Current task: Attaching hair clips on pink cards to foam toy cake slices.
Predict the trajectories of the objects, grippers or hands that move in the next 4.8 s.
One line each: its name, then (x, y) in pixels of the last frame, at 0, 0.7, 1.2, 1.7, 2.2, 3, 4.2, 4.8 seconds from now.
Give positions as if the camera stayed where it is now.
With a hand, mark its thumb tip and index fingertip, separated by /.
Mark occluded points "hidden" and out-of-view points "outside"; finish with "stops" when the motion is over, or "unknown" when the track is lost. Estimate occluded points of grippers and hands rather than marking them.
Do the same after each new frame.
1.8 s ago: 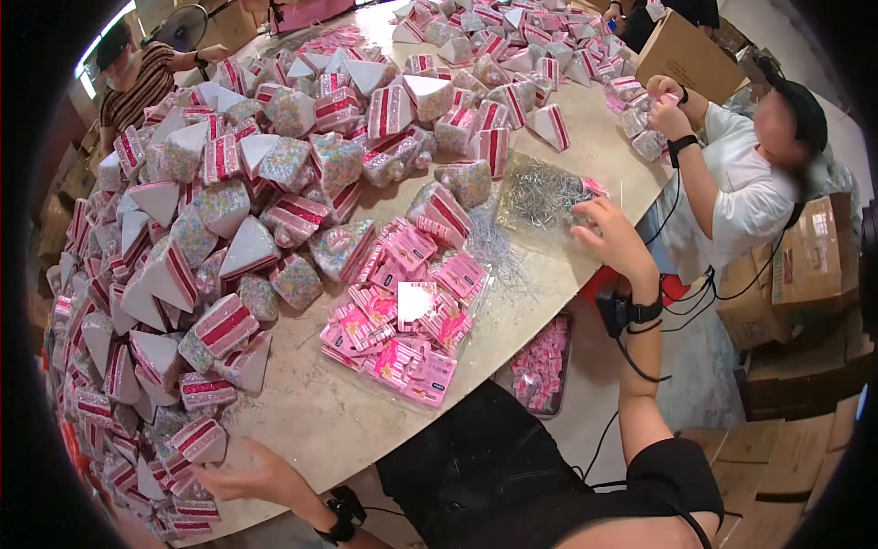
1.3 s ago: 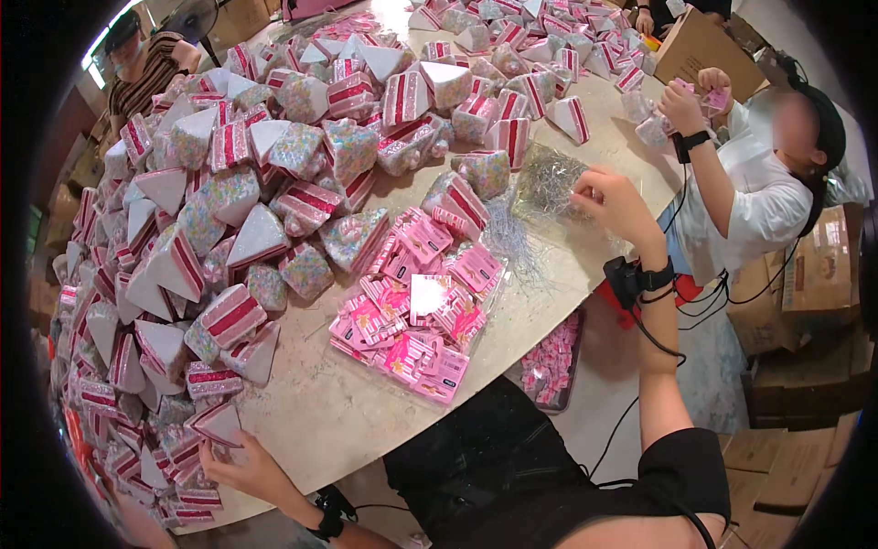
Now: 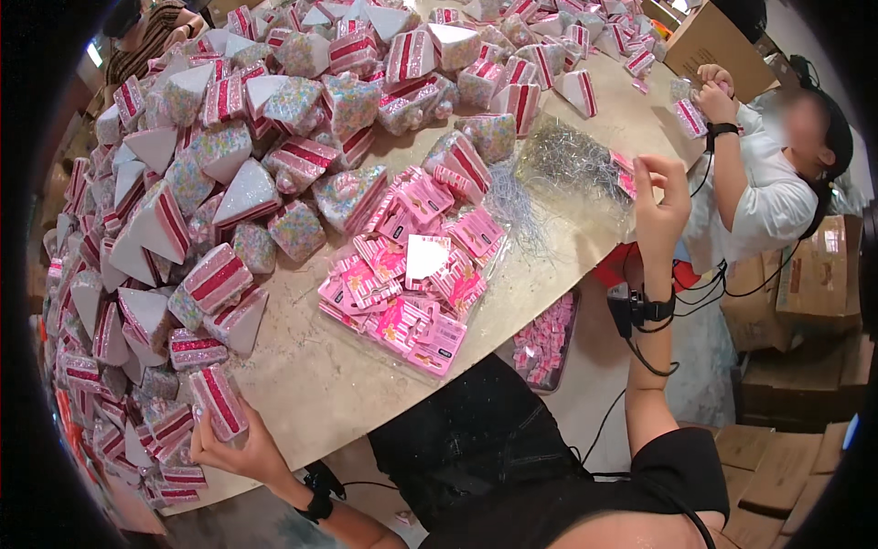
glittery foam cake slice: (218, 402) (241, 382) (293, 406) stops
pink header card: hidden hidden hidden (462, 209) (434, 191) hidden hidden hidden
thin silver string: (631, 165) (542, 243) (473, 211) (453, 195) (458, 141) (431, 429) stops
left hand: (230, 405)/(202, 409) (258, 406)/(206, 401) (300, 438)/(239, 392) (303, 437)/(243, 392) (289, 438)/(240, 390) (446, 448)/(444, 434) (431, 441)/(424, 435) (305, 392)/(248, 388)
right hand: (638, 162)/(640, 160) (556, 243)/(555, 230) (486, 213)/(488, 202) (474, 193)/(464, 190) (484, 155)/(492, 150) (447, 437)/(432, 433) (445, 435)/(434, 428) (445, 427)/(442, 426)

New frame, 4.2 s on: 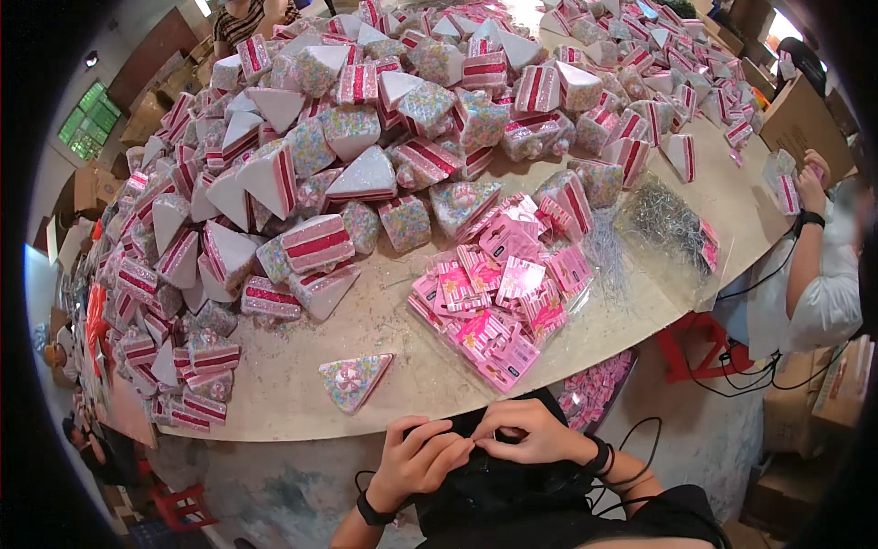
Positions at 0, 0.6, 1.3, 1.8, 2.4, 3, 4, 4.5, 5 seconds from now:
glittery foam cake slice: (354, 380) (354, 380) (408, 397) (412, 403) (419, 391) (457, 402) (462, 401) (471, 390) (456, 391)
pink header card: hidden hidden hidden hidden hidden hidden (544, 419) (546, 434) (538, 458)
thin silver string: (471, 441) (479, 440) (434, 408) (433, 417) (454, 411) (473, 406) (492, 398) (494, 403) (505, 413)
left hand: (467, 449)/(464, 441) (370, 369)/(315, 349) (433, 389)/(394, 373) (425, 400)/(393, 378) (423, 401)/(408, 385) (466, 404)/(447, 378) (483, 390)/(454, 369) (481, 387)/(450, 370) (479, 380)/(435, 364)
right hand: (483, 447)/(476, 437) (487, 439)/(486, 437) (448, 405)/(451, 408) (444, 417)/(449, 420) (449, 422)/(451, 410) (480, 416)/(484, 404) (504, 401)/(503, 395) (502, 403)/(506, 401) (514, 413)/(515, 410)

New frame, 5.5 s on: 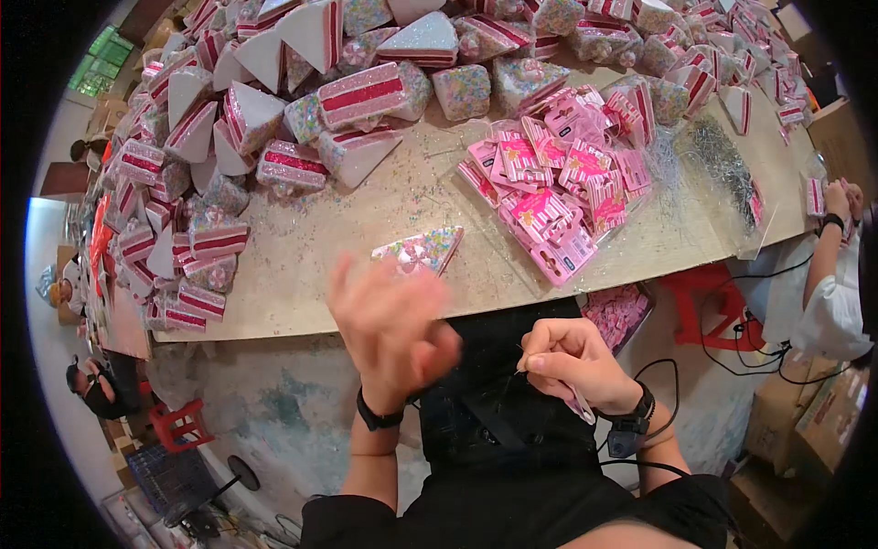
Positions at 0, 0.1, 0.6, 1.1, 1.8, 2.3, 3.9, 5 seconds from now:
glittery foam cake slice: (418, 257) (418, 257) (418, 257) (418, 257) (444, 277) (470, 306) (481, 291) (518, 320)
pink header card: (578, 401) (576, 403) (570, 423) (536, 380) (472, 299) (533, 326) hidden hidden
thin silver string: (517, 372) (519, 371) (518, 396) (480, 368) (475, 295) (493, 316) (508, 319) hidden
left hand: (466, 314)/(445, 280) (521, 382)/(520, 351) (510, 394)/(504, 383) (483, 374)/(471, 373) (461, 299)/(418, 248) (489, 329)/(454, 279) (489, 315)/(477, 286) (532, 366)/(501, 336)
right hand: (530, 360)/(525, 369) (525, 360)/(522, 371) (520, 396)/(521, 398) (492, 373)/(483, 361) (481, 295)/(478, 291) (501, 311)/(500, 305) (508, 332)/(509, 302) (533, 356)/(522, 312)

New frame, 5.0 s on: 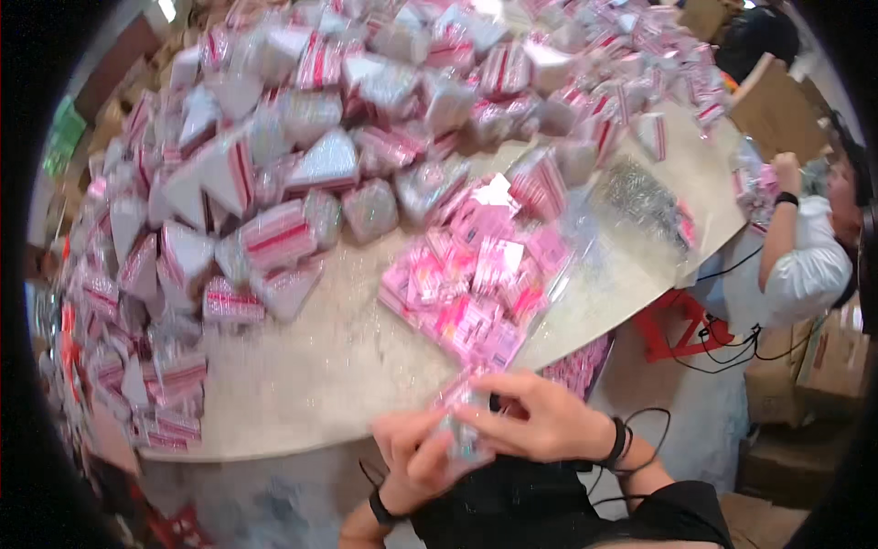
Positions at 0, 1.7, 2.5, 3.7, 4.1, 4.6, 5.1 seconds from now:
pink header card: hidden hidden (472, 226) hidden (494, 318) (394, 333) (417, 312)
pile of pink cards on a clear bag: (473, 277) (459, 271) (437, 298) (462, 279) stops
left hand: (490, 450)/(450, 437) (415, 381)/(416, 363) (394, 374)/(402, 362) (442, 384)/(402, 338) (491, 336)/(492, 302) (411, 299)/(402, 292) (417, 291)/(422, 276)
right hand: (487, 443)/(465, 411) (469, 322)/(440, 279) (512, 255)/(514, 236) (422, 374)/(417, 354) (512, 282)/(504, 264) (618, 232)/(626, 207) (655, 216)/(660, 206)

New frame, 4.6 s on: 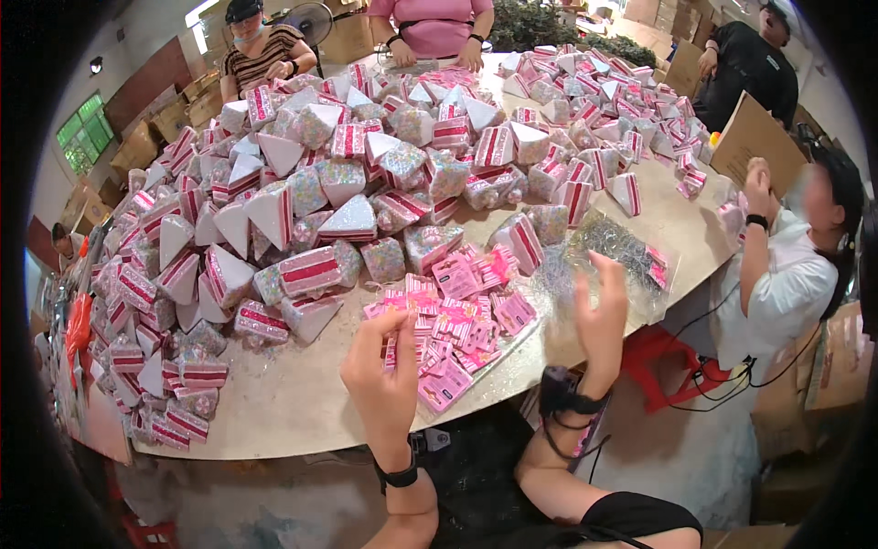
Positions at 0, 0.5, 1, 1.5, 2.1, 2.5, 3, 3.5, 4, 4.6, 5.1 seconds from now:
pink header card: (394, 349) (412, 335) (400, 345) (385, 348) (453, 362) (487, 391) (479, 428) hidden hidden hidden (515, 441)
thin silver string: hidden hidden (606, 259) (629, 249) (558, 301) (501, 364) (499, 373) (497, 380) (495, 386) (473, 433) (483, 441)
left hand: (407, 324)/(401, 318) (413, 318)/(417, 309) (408, 320)/(409, 309) (392, 325)/(382, 302) (491, 344)/(390, 281) (488, 370)/(461, 315) (460, 429)/(489, 414) (483, 399)/(521, 379) (488, 401)/(481, 394) (473, 431)/(468, 451) (340, 286)/(323, 238)
right hand: (581, 277)/(587, 255) (626, 264)/(631, 255) (609, 262)/(613, 256) (634, 249)/(642, 245) (560, 292)/(578, 278) (498, 364)/(530, 363) (468, 418)/(452, 409) (505, 395)/(496, 396) (493, 396)/(489, 389) (477, 439)/(473, 425) (486, 441)/(486, 436)

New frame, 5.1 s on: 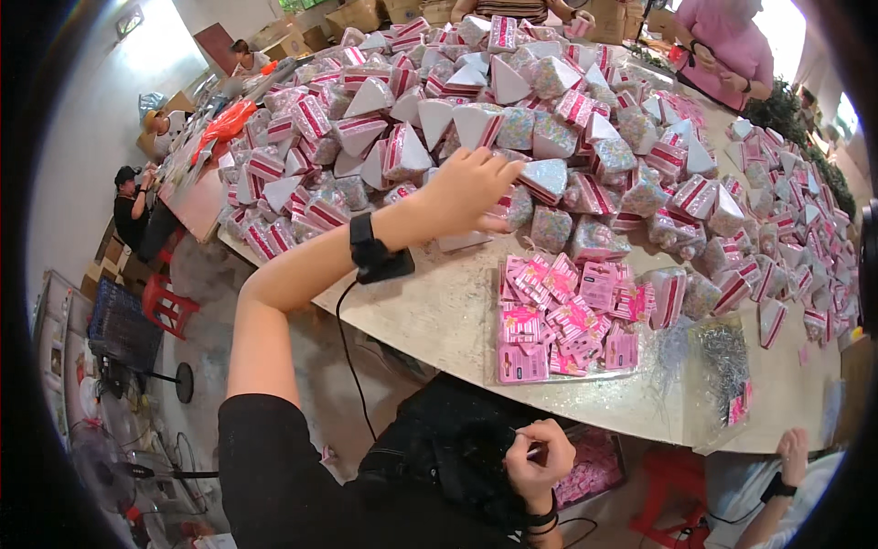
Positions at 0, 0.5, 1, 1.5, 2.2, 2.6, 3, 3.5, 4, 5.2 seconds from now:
glittery foam cake slice: (491, 206) (517, 322) (493, 339) (500, 325) (491, 327) (499, 332) (501, 328) (511, 367) (503, 452) hidden
pink header card: (536, 452) (595, 426) (529, 406) (529, 438) (529, 428) (537, 436) (558, 414) (526, 474) (500, 513) hidden
thin silver string: (514, 431) (570, 374) (544, 382) (538, 376) (546, 376) (548, 378) (555, 372) (525, 396) hidden hidden
left hand: (507, 223)/(518, 174) (529, 272)/(512, 268) (520, 313)/(506, 286) (532, 342)/(504, 286) (509, 419)/(497, 318) (513, 416)/(494, 323) (520, 414)/(507, 329) (506, 419)/(479, 350) (487, 495)/(497, 445) (422, 205)/(423, 172)
right hand: (516, 432)/(521, 429) (580, 373)/(593, 364) (533, 385)/(548, 380) (540, 386)/(549, 377) (544, 382)/(554, 369) (557, 383)/(559, 374) (540, 384)/(555, 373) (516, 431)/(539, 400) (490, 490)/(500, 489) (739, 380)/(745, 366)

